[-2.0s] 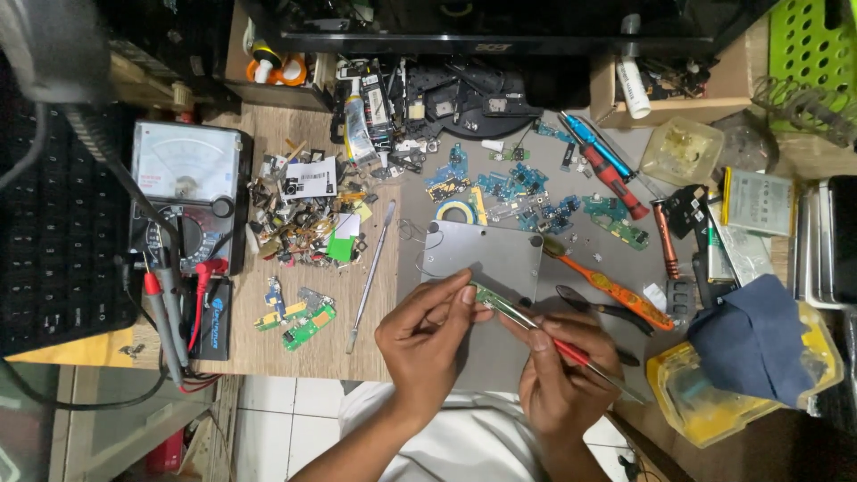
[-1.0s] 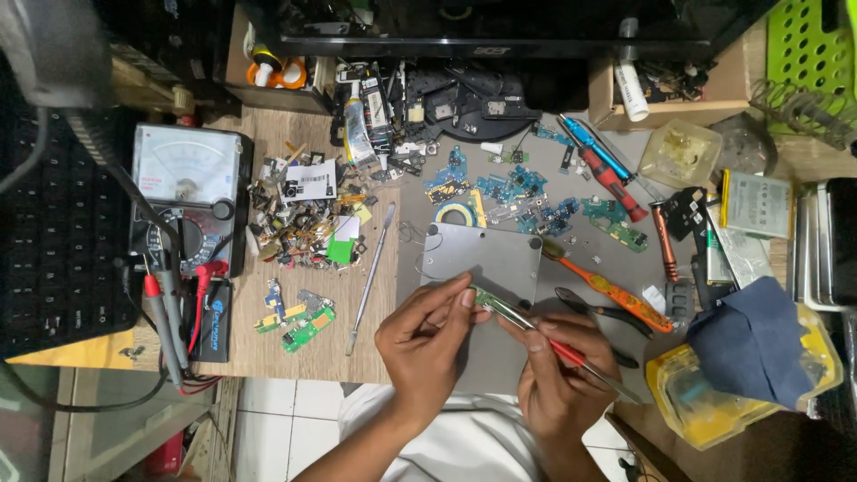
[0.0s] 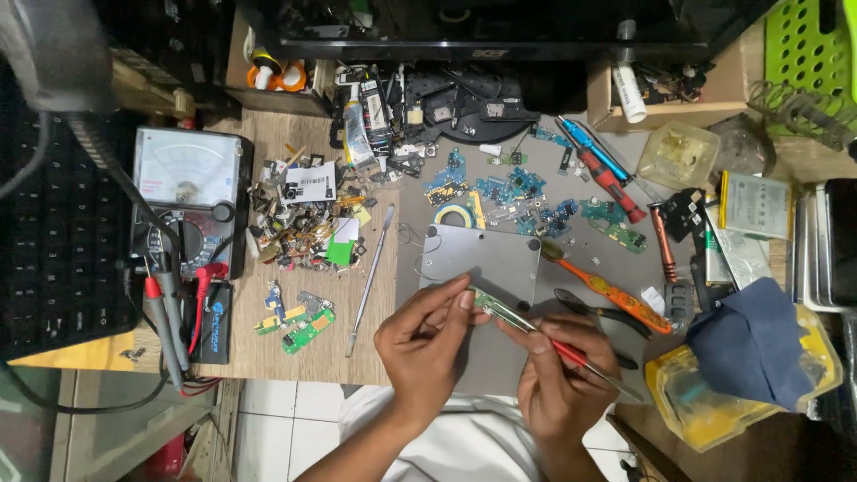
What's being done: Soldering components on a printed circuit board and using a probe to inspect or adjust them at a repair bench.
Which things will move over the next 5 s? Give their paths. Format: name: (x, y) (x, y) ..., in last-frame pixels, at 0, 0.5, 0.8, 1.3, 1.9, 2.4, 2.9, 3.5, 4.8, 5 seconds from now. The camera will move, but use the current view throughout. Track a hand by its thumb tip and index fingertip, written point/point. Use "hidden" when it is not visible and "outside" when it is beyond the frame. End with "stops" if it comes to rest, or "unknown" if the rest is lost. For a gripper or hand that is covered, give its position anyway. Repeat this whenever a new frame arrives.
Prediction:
red-handled metal tweezers: (562, 349) (563, 348) (564, 349) (592, 319) (585, 313) (588, 314) (588, 316) (590, 316) (562, 344) (565, 342)
right hand: (534, 326)/(513, 331) (540, 334)/(545, 327) (542, 336)/(553, 327) (559, 291)/(573, 284) (551, 289)/(562, 282) (551, 286)/(562, 281) (551, 288)/(562, 283) (551, 289)/(565, 282) (550, 333)/(536, 318) (534, 324)/(560, 318)

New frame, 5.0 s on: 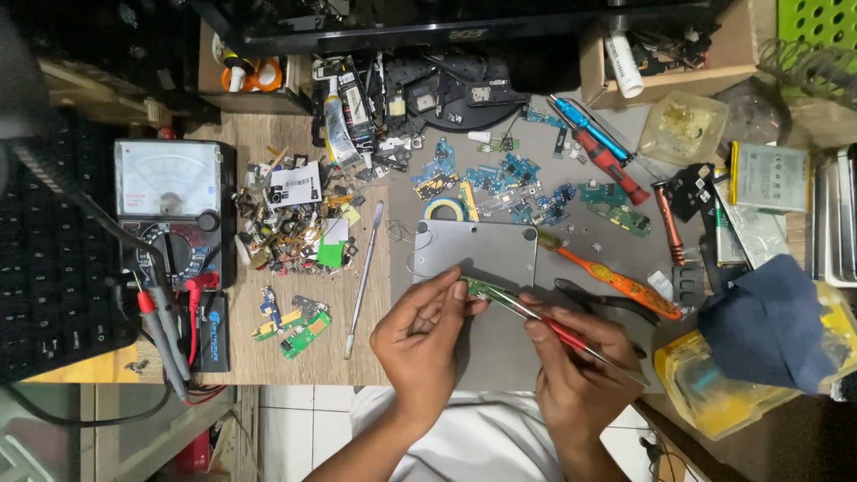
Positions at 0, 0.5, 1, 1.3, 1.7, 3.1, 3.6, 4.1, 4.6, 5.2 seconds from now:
red-handled metal tweezers: (565, 335) (565, 337) (559, 344) (558, 342) (575, 336) (561, 334) (562, 334) (564, 337) (563, 337) (694, 294)
right hand: (532, 318)/(558, 311) (532, 321)/(561, 317) (518, 342)/(550, 332) (518, 342)/(551, 325) (551, 345)/(571, 345) (540, 333)/(535, 325) (540, 337)/(533, 327) (540, 334)/(536, 329) (541, 340)/(536, 330) (696, 296)/(691, 274)

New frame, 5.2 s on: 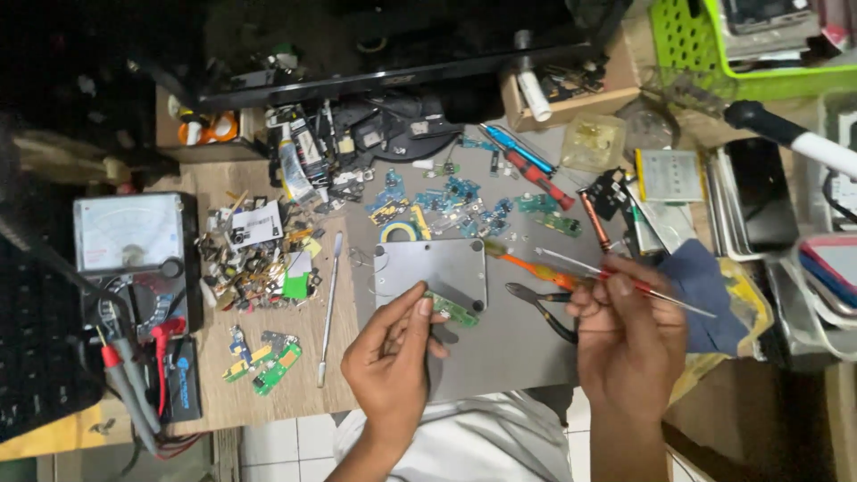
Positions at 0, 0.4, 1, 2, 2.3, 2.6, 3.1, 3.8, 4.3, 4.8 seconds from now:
small green circuit board: (453, 309) (429, 284) (433, 286) (440, 282) (430, 280) (425, 283) (433, 280) stops
red-handled metal tweezers: (625, 283) (543, 306) (536, 281) (524, 264) stops
white and black soldering iron: (803, 141) (803, 141) (803, 141) (813, 145) outside (708, 310) (766, 269) (699, 190) (695, 183) (688, 179)
left hand: (426, 308)/(421, 286) (404, 277)/(404, 253) (408, 280)/(405, 260) (420, 275)/(421, 252) (410, 272)/(410, 253) stops
right hand: (617, 281)/(611, 263) (524, 327)/(537, 299) (539, 304)/(519, 296) (793, 119)/(802, 104) outside (696, 302)/(689, 291) (736, 256)/(752, 232) (652, 176)/(667, 153) (645, 169)/(662, 150) (643, 166)/(655, 153)

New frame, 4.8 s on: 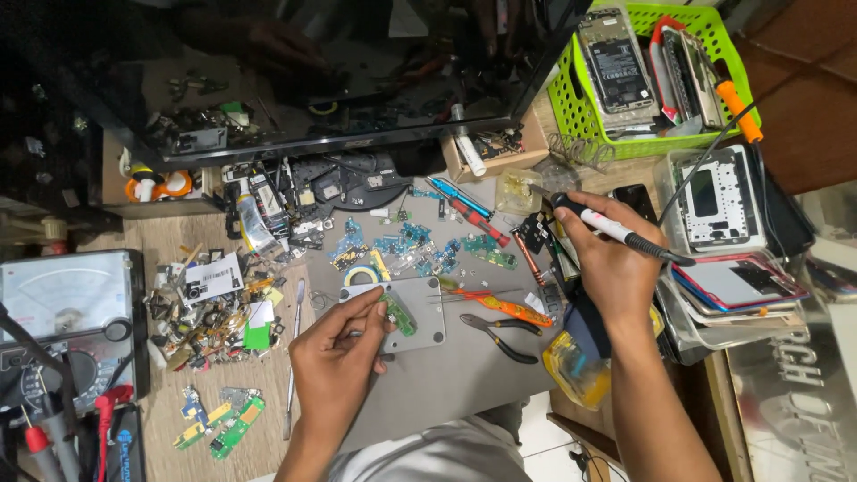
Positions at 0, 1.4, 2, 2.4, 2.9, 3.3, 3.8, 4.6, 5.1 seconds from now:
white and black soldering iron: (593, 218) (737, 220) (677, 193) (679, 200) (670, 202) (666, 199) (669, 198) (680, 200) (709, 221)
right hand: (561, 210)/(568, 199) (716, 203)/(717, 203) (649, 176)/(650, 175) (640, 188)/(650, 171) (628, 193)/(640, 173) (628, 187)/(637, 171) (633, 184)/(644, 169) (647, 174)/(655, 172) (679, 193)/(683, 191)

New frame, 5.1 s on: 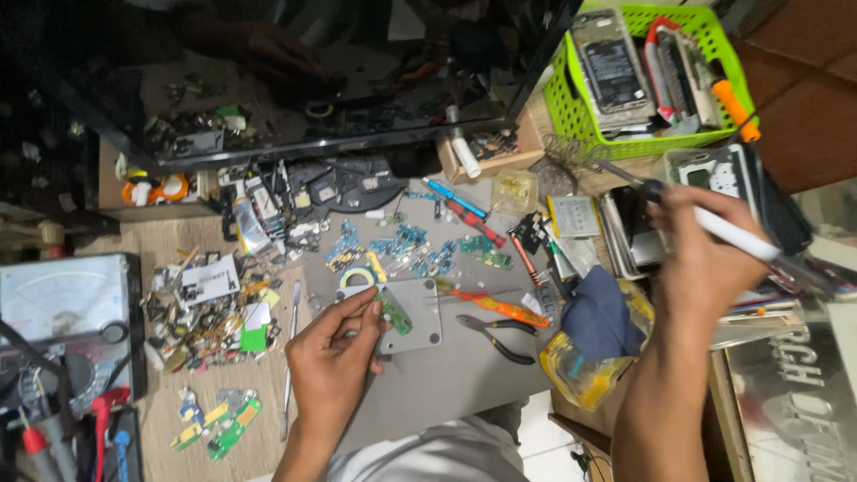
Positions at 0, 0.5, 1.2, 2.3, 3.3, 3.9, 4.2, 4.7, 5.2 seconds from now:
white and black soldering iron: (703, 218) (572, 318) (535, 311) (533, 342) (516, 362) (519, 363) (518, 364) (518, 366) (511, 362)
right hand: (674, 191)/(678, 189) (546, 318)/(552, 296) (506, 309)/(511, 301) (503, 334)/(512, 319) (491, 344)/(499, 338) (492, 346)/(496, 345) (491, 347)/(488, 350) (491, 346)/(498, 348) (483, 345)/(492, 340)

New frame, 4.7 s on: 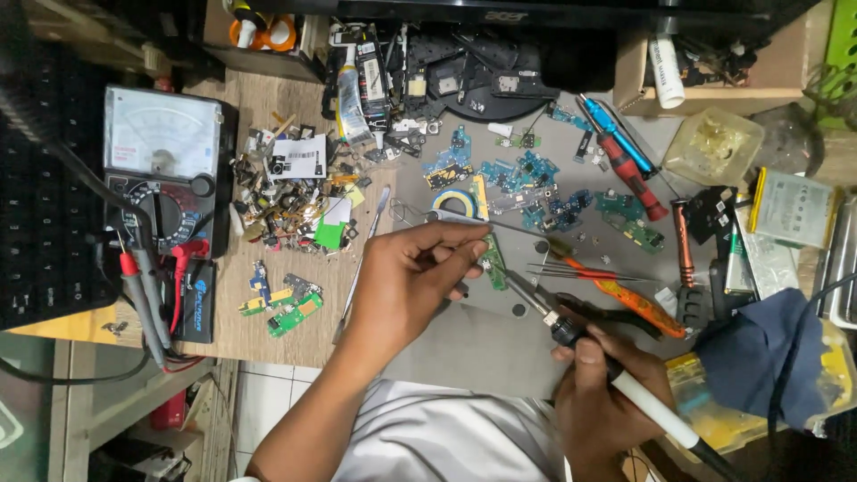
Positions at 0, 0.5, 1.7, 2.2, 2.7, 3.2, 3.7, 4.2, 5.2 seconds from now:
right hand: (590, 339)/(597, 344) (583, 337)/(595, 334) (585, 337)/(598, 338) (584, 336)/(580, 331) (581, 340)/(584, 334) (585, 351)/(614, 338) (566, 349)/(590, 334) stops

